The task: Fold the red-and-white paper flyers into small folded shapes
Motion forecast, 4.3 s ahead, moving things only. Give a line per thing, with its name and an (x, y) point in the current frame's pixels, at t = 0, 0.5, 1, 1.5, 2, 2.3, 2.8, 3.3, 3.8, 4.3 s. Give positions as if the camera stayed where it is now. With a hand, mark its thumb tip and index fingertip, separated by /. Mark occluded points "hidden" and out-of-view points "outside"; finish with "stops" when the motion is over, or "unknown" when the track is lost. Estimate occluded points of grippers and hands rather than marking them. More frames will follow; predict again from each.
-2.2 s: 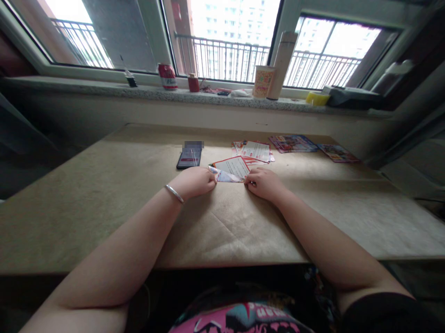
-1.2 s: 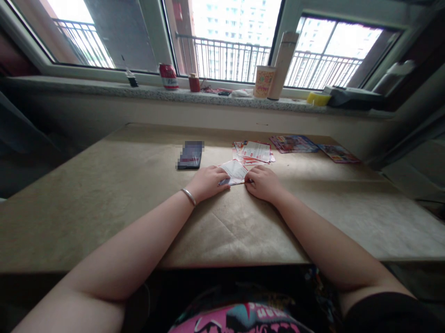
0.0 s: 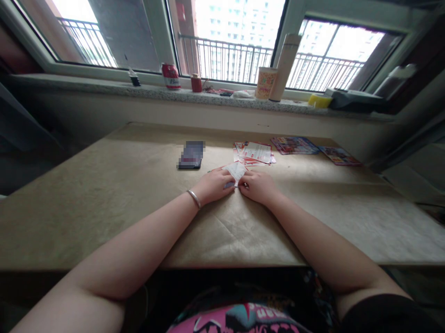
red-and-white paper flyer: (236, 172) (236, 172) (237, 173) (240, 171) (239, 172) (237, 172) (238, 173) (241, 173) (239, 177) (241, 180)
left hand: (234, 188)/(235, 184) (233, 181)/(230, 183) (234, 180)/(230, 181) (229, 175)/(226, 177) (232, 177)/(230, 178) (237, 181)/(233, 183) (234, 178)/(230, 182) (227, 175)/(223, 178) (230, 190)/(233, 183) (225, 182)/(230, 187)
right hand: (241, 185)/(240, 186) (242, 183)/(240, 183) (246, 182)/(245, 183) (259, 177)/(257, 177) (247, 180)/(249, 182) (242, 183)/(242, 185) (246, 182)/(245, 184) (257, 182)/(258, 184) (247, 191)/(247, 191) (261, 178)/(249, 174)

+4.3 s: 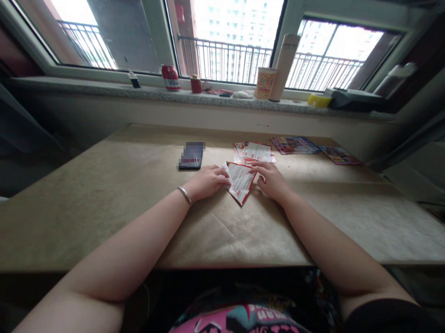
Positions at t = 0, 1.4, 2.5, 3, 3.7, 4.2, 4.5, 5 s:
red-and-white paper flyer: (241, 180) (244, 178) (253, 180) (247, 180) (247, 181) (253, 181) (274, 176) (246, 182)
left hand: (225, 182)/(230, 187) (231, 190)/(236, 185) (234, 194)/(244, 185) (236, 193)/(245, 187) stops
right hand: (261, 178)/(249, 174) (252, 184)/(254, 187) (260, 179)/(259, 176) (249, 181)/(252, 183) (250, 181)/(253, 183) (258, 180)/(261, 182) (246, 180)/(250, 181) (249, 181)/(253, 184)

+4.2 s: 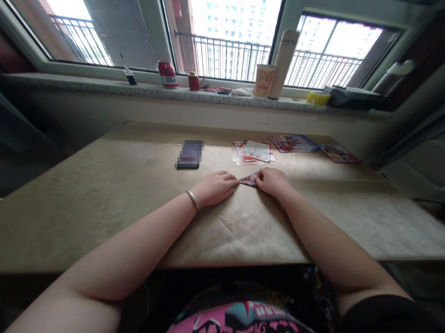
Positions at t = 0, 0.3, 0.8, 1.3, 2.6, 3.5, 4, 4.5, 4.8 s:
red-and-white paper flyer: (251, 179) (273, 174) (245, 181) (245, 180) (242, 180) stops
left hand: (234, 190)/(240, 184) (236, 191)/(242, 183) (237, 191)/(240, 185) (237, 191)/(240, 184) (230, 183)/(234, 178) (230, 182)/(232, 183) (230, 185)/(236, 184) stops
right hand: (256, 178)/(259, 181) (244, 179)/(249, 180) (247, 179)/(251, 182) (247, 179)/(251, 182) (245, 178)/(248, 182) (239, 182)/(243, 184) (240, 179)/(243, 181) stops

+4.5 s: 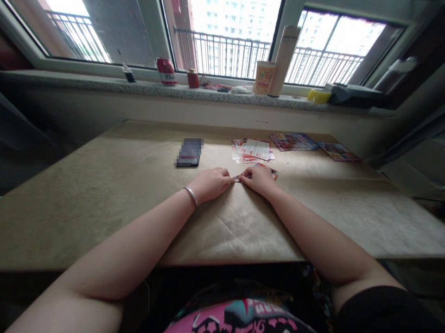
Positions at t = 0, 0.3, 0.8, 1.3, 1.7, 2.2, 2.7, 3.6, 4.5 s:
red-and-white paper flyer: (240, 177) (239, 177) (238, 177) (239, 177) (238, 177) (237, 177) (238, 175) (241, 167) (241, 166)
right hand: (240, 177)/(244, 178) (241, 176)/(245, 178) (241, 177)/(244, 179) (241, 177)/(244, 179) (240, 177)/(244, 179) (240, 177)/(243, 179) (238, 181)/(239, 181) (247, 177)/(241, 179) (249, 174)/(243, 178)

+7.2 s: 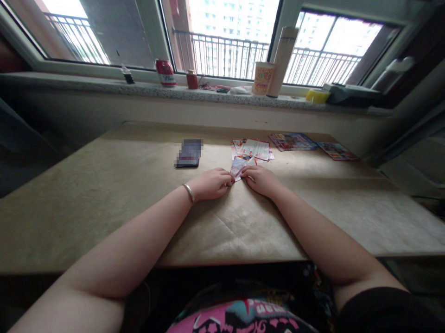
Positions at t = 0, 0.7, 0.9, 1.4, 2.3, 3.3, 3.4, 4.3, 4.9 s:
red-and-white paper flyer: (240, 167) (240, 169) (242, 172) (245, 168) (243, 170) (247, 173) (247, 173) (237, 179) (238, 181)
left hand: (225, 186)/(231, 189) (219, 187)/(225, 192) (223, 185)/(232, 186) (224, 186)/(233, 184) (229, 186)/(233, 182) (228, 184)/(234, 182) (228, 185)/(233, 182) (230, 185)/(233, 171) (233, 189)/(235, 175)
right hand: (247, 178)/(240, 179) (247, 180)/(241, 179) (244, 184)/(242, 184) (242, 183)/(235, 182) (246, 182)/(238, 183) (265, 181)/(259, 186) (267, 182)/(260, 186) (248, 178)/(245, 172) (244, 171)/(242, 175)

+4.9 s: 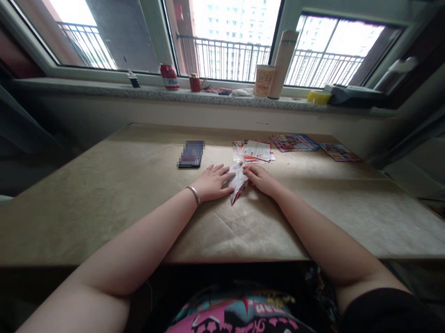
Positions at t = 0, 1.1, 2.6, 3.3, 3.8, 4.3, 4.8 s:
red-and-white paper flyer: (238, 181) (239, 179) (240, 169) stops
left hand: (234, 189)/(235, 175) (220, 177)/(223, 179) (228, 171)/(223, 167) (214, 169)/(221, 163) (225, 177)/(232, 173) (228, 176)/(230, 179) (228, 183)/(234, 182)
right hand: (244, 171)/(242, 175) (254, 186)/(251, 177) (253, 175)/(260, 178) (259, 175)/(263, 177) (256, 180)/(259, 183) (260, 186)/(259, 188) (258, 183)/(257, 184)

